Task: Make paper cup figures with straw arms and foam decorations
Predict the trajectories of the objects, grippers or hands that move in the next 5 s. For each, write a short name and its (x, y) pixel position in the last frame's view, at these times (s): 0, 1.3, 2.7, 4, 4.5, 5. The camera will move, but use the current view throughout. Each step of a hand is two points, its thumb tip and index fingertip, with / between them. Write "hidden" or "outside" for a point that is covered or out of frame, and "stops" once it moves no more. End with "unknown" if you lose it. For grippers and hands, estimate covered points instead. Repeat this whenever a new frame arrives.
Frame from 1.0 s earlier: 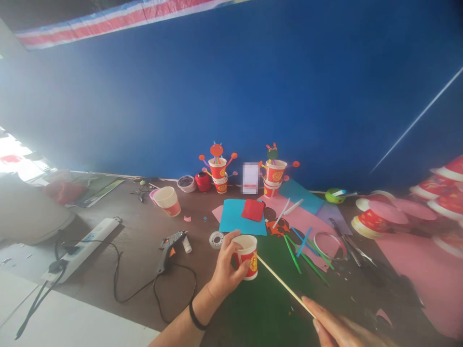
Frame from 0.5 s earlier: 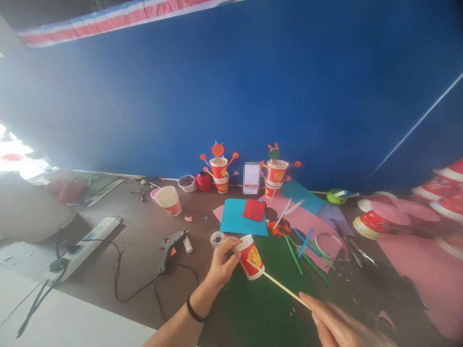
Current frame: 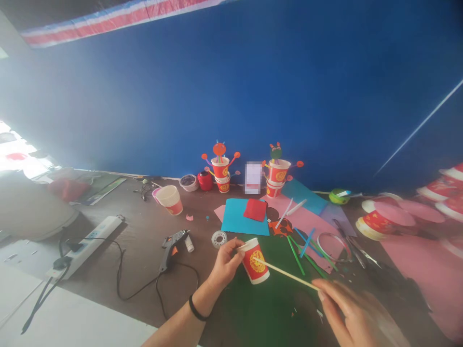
red and white paper cup: (254, 261) (259, 262) (258, 257) (280, 292) (276, 291) (274, 290)
wooden stick: (287, 274) hidden (278, 282) hidden hidden hidden
left hand: (244, 251)/(245, 251) (259, 273)/(265, 275) (242, 249)/(251, 240) (286, 291)/(285, 270) (279, 285)/(281, 284) (273, 279)/(270, 290)

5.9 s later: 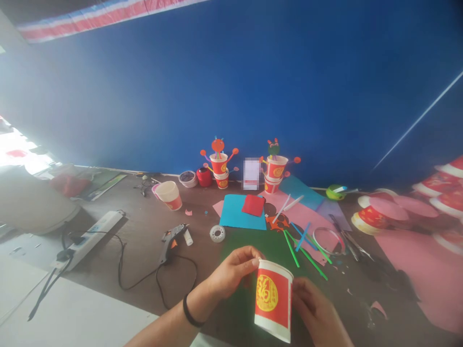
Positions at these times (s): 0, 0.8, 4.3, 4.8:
red and white paper cup: (273, 300) (272, 304) (252, 279) (253, 281)
left hand: (260, 261)/(261, 265) (258, 262)/(256, 271) (246, 252)/(255, 256) (248, 260)/(254, 268)
right hand: (289, 290)/(286, 295) (291, 299)/(287, 304) (269, 304)/(263, 320) (273, 300)/(271, 269)

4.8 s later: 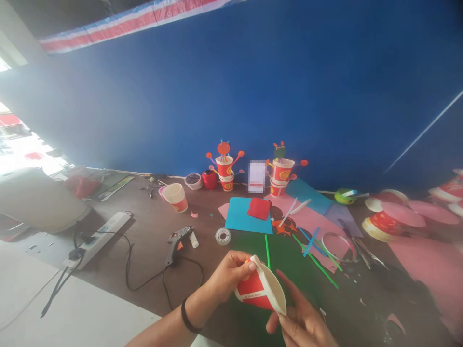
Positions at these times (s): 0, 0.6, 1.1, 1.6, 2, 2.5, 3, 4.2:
red and white paper cup: (260, 286) (259, 281) (258, 283) (260, 270) (259, 269) (254, 262) (260, 272) (266, 278)
wooden stick: (274, 303) (274, 297) (252, 258) (257, 264) (261, 270) (255, 264) (260, 285) (263, 289)
left hand: (256, 264)/(261, 272) (257, 259)/(258, 273) (260, 264)/(262, 276) (261, 274)/(264, 258) (264, 298)/(263, 259) (266, 283)/(257, 248) (263, 293)/(262, 263) (269, 305)/(265, 267)
right hand: (282, 307)/(279, 275) (281, 300)/(293, 271) (273, 292)/(273, 269) unknown

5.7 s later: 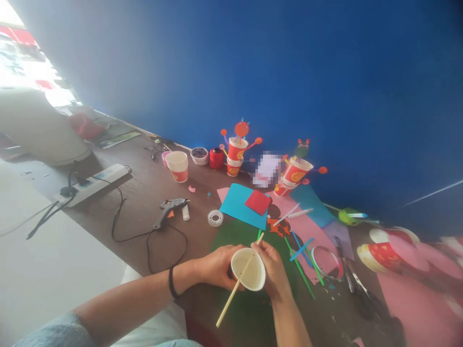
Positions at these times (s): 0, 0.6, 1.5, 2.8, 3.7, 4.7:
red and white paper cup: (248, 270) (247, 270) (248, 260) (235, 247) (234, 249) (227, 238)
wooden stick: (239, 280) (238, 280) (239, 266) (245, 235) (244, 237) (347, 249)
left hand: (244, 292)/(247, 263) (244, 292)/(247, 264) (243, 283)/(248, 246) (237, 260)/(240, 232) (235, 263)/(238, 238) (227, 241)/(234, 226)
right hand: (253, 242)/(256, 253) (253, 245)/(255, 250) (260, 241)/(257, 249) (262, 242)/(258, 251) (258, 249)/(258, 250) (350, 263)/(358, 264)

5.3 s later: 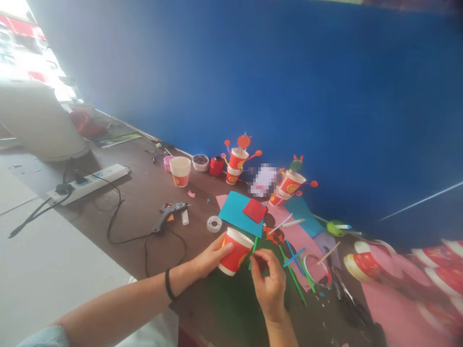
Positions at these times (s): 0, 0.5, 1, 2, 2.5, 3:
red and white paper cup: (235, 252) (237, 255) (235, 217) (257, 213) (254, 218) (254, 218)
left hand: (233, 244)/(241, 238) (238, 255)/(244, 245) (243, 224)/(237, 205) (262, 223)/(256, 206) (248, 237)/(243, 216) (244, 274)/(251, 264)
right hand: (252, 260)/(252, 255) (255, 259)/(259, 246) (317, 261)/(310, 261) (336, 267)/(334, 268) (376, 292)/(367, 287) (326, 260)/(326, 271)

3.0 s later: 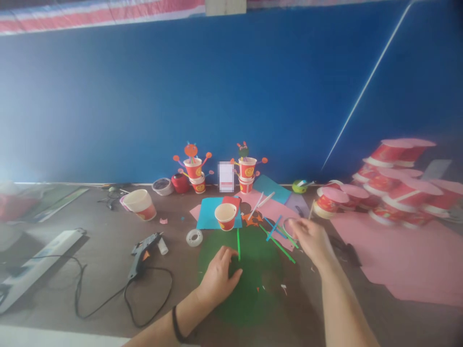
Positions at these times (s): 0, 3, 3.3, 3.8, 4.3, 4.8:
green straw: (239, 244) (239, 244) (239, 244) (243, 258) (243, 249) (241, 246)
blue straw: (273, 228) (240, 240) stops
left hand: (235, 270)/(238, 258) (243, 247)/(237, 237) (244, 248)/(239, 236) (239, 250)/(239, 238) (239, 251)/(238, 241) (236, 252)/(238, 243)
right hand: (289, 221)/(293, 229) (222, 329)/(219, 329) (259, 279)/(256, 283) (246, 273)/(248, 268) (249, 265)/(248, 258) (247, 260)/(249, 256)

